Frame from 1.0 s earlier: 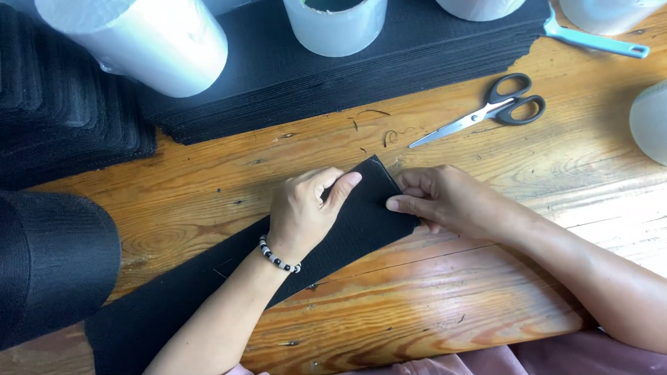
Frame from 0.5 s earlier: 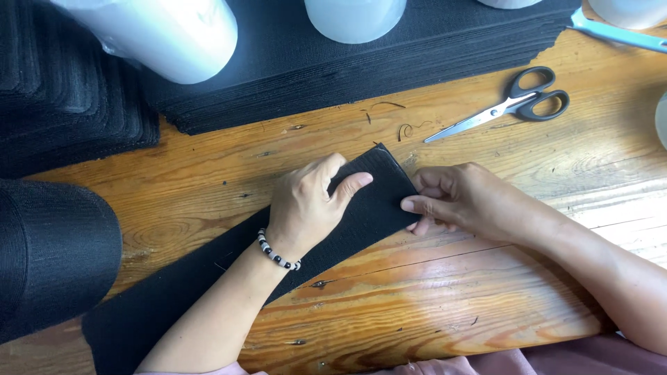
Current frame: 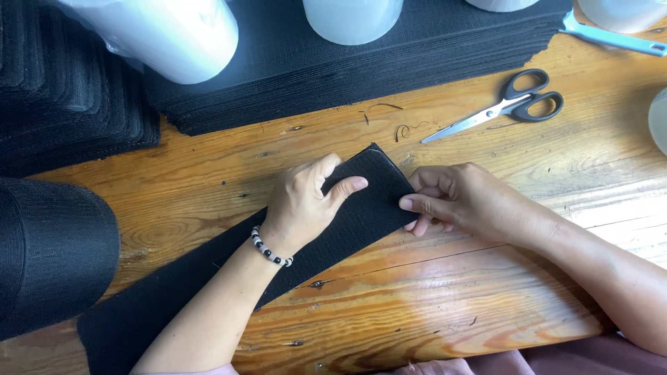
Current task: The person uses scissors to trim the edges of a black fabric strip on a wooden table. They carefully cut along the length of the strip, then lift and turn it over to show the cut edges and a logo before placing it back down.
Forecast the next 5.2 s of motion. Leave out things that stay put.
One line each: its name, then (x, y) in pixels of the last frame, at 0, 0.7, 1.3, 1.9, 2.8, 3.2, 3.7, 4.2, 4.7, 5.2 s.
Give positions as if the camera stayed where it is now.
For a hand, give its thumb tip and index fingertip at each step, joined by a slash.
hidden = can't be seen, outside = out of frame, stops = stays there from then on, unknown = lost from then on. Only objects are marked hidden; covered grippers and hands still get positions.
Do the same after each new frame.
black fabric strip: (306, 256) (304, 257) (306, 256) (304, 258) (292, 261) (288, 257) (287, 254) (288, 255) stops
black-handled scissors: (498, 109) (498, 109) (500, 107) (458, 132) (467, 138) stops
left hand: (364, 181)/(338, 178) (360, 181)/(342, 176) (362, 183)/(337, 180) (356, 182)/(336, 174) (339, 176)/(311, 180) (334, 174)/(309, 177) (336, 171)/(315, 173) (334, 174)/(322, 175) (336, 178)/(319, 183) (341, 181)/(325, 179)
right hand: (402, 208)/(414, 217) (408, 205)/(409, 207) (550, 103)/(532, 84) (495, 148)/(499, 122) (493, 165)/(508, 133) (509, 161)/(516, 125) (388, 194)/(397, 212) (391, 201)/(400, 212) (394, 192)/(400, 200) (395, 188)/(398, 192)

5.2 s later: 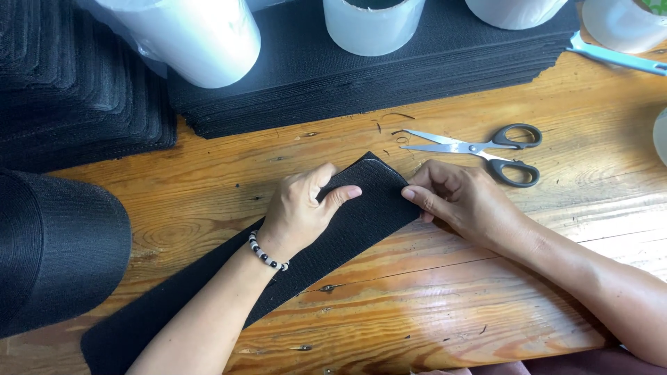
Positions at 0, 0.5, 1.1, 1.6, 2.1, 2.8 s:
black fabric strip: (301, 264) (302, 262) (297, 258) (296, 258) (296, 257) (286, 255)
black-handled scissors: (480, 149) (480, 149) (478, 151) (498, 148) (496, 159) (448, 201)
left hand: (355, 187)/(338, 185) (355, 188)/(319, 195) (346, 181)/(314, 190) (345, 180)/(317, 188) (342, 180)/(322, 183) (324, 170)/(312, 165)
right hand: (407, 195)/(410, 200) (480, 163)/(482, 156) (507, 171)/(514, 149) (531, 169)/(533, 142) (512, 195)/(536, 160) (462, 264)/(486, 224)

